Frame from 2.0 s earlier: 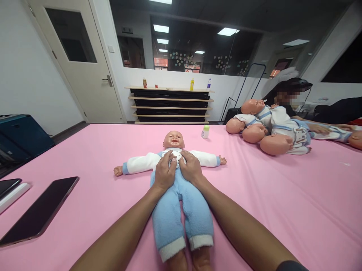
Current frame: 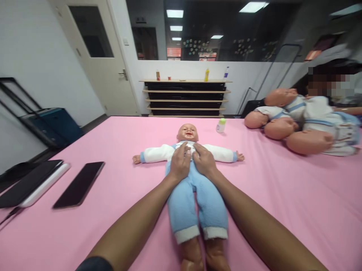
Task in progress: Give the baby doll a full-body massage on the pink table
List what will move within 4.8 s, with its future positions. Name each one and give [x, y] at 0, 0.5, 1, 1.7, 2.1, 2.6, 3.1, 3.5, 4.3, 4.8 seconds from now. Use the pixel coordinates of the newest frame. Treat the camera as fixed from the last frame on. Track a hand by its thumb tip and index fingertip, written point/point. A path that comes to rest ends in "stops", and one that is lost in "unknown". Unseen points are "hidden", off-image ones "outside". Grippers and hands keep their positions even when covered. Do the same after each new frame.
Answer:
left hand: [190, 151]/[189, 142] [190, 150]/[183, 140] [192, 150]/[190, 140] [193, 154]/[193, 146] [190, 149]/[189, 144] [195, 157]/[194, 146] [193, 152]/[190, 145] [197, 162]/[201, 147] [194, 157]/[193, 144] [193, 152]/[193, 146]
right hand: [196, 152]/[193, 145] [194, 154]/[189, 146] [194, 156]/[191, 150] [198, 152]/[196, 147] [193, 154]/[187, 149] [192, 159]/[188, 157] [190, 155]/[187, 146] [190, 161]/[184, 154] [192, 156]/[191, 153] [194, 152]/[192, 146]

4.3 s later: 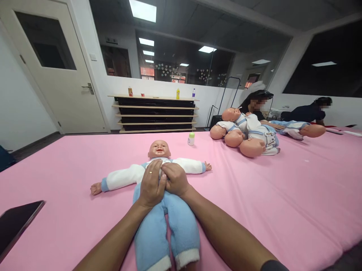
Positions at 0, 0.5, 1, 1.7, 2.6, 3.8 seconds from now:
right hand: [162, 173]/[161, 170] [164, 169]/[162, 162] [160, 175]/[156, 172] [159, 178]/[156, 175] [162, 172]/[156, 165] [165, 170]/[162, 163]

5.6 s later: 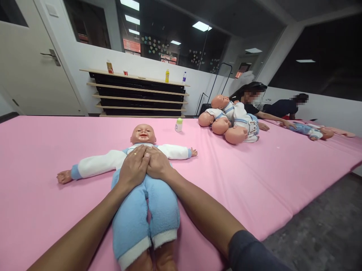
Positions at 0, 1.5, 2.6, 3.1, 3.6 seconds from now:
left hand: [148, 155]/[148, 147] [150, 156]/[152, 147] [149, 154]/[149, 146] [133, 157]/[126, 151] [97, 164]/[98, 161]

